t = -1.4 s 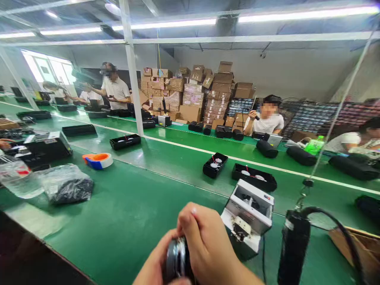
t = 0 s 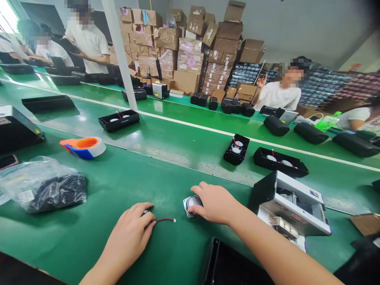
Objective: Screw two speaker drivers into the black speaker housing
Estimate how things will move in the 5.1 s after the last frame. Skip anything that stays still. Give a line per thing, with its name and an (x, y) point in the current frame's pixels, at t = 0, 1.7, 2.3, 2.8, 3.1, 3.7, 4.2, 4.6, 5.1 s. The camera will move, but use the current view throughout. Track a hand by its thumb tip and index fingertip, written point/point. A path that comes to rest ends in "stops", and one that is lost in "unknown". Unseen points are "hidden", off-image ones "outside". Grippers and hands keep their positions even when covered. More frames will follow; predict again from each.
round silver speaker driver with red wire: (144, 216) hidden (254, 274) (252, 269) (261, 269) (266, 270) (263, 272) (259, 275) (251, 274)
round silver speaker driver with red wire: (192, 206) outside outside outside outside outside outside stops
right hand: (189, 210)/(193, 195) outside/(266, 265) outside/(257, 283) outside outside outside outside outside outside

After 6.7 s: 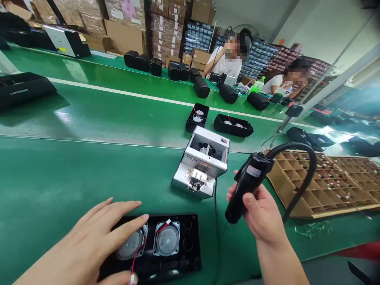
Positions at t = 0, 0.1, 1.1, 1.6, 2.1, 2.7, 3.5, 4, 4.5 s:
black corded electric screwdriver: (248, 188) (259, 190) (236, 132) (233, 139) (248, 208) (229, 204) (218, 211) (212, 216) (260, 181)
right hand: (246, 193)/(237, 180) (255, 190)/(242, 177) (252, 126)/(219, 130) (230, 142)/(209, 134) (285, 182)/(249, 172) (229, 195)/(209, 183) unknown

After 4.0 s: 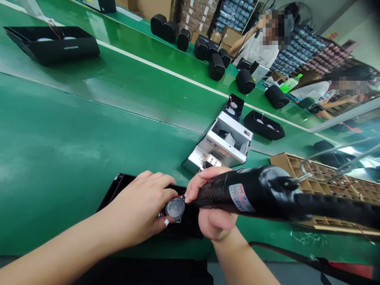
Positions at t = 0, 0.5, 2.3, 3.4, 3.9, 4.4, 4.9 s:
black corded electric screwdriver: (240, 192) (319, 165) (287, 230) (223, 258) (218, 259) (324, 124) (300, 128)
left hand: (166, 216)/(175, 204) (165, 220)/(176, 203) (164, 216)/(177, 202) (172, 222)/(176, 205) (169, 220)/(175, 204) (170, 217)/(175, 216) (147, 203)/(159, 205)

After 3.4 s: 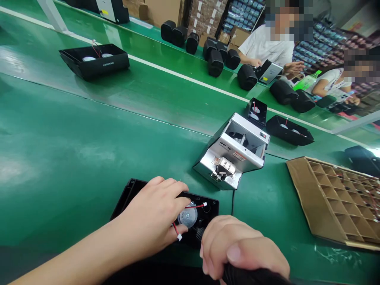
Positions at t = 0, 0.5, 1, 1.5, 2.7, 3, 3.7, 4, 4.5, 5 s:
black corded electric screwdriver: (249, 275) (244, 275) (378, 125) (345, 130) (246, 180) (251, 198) (234, 189) outside (351, 133) (343, 135)
left hand: (184, 226)/(188, 208) (181, 224)/(187, 208) (182, 220)/(187, 220) (159, 205)/(171, 208) (164, 207)/(167, 216) (164, 206)/(167, 215) (161, 204)/(168, 211) (159, 202)/(167, 209) stops
right hand: (241, 272)/(230, 258) (223, 283)/(229, 259) unknown

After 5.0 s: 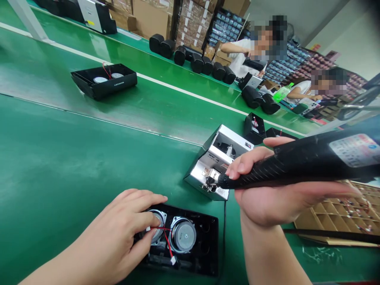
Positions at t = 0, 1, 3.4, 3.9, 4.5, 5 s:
black corded electric screwdriver: (309, 160) (308, 160) (223, 273) outside outside outside
left hand: (150, 223)/(159, 229) (150, 222)/(160, 229) (154, 229)/(159, 235) (155, 233)/(157, 238) (155, 238)/(158, 242) (135, 244)/(160, 222)
right hand: outside/(266, 144) (379, 152)/(265, 143) (212, 255)/(196, 260) unknown

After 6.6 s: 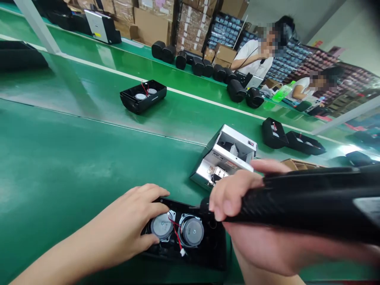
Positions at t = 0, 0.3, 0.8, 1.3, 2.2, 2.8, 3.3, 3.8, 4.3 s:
black corded electric screwdriver: (303, 203) (252, 188) (238, 187) (231, 198) (304, 205) (319, 151) (281, 202) (237, 261) (214, 258)
left hand: (149, 231)/(169, 218) (150, 234)/(168, 220) (153, 234)/(170, 222) (155, 234)/(169, 222) (150, 232)/(167, 219) (150, 227)/(168, 214) (153, 234)/(168, 221) (155, 239)/(166, 224) (158, 244)/(163, 228)

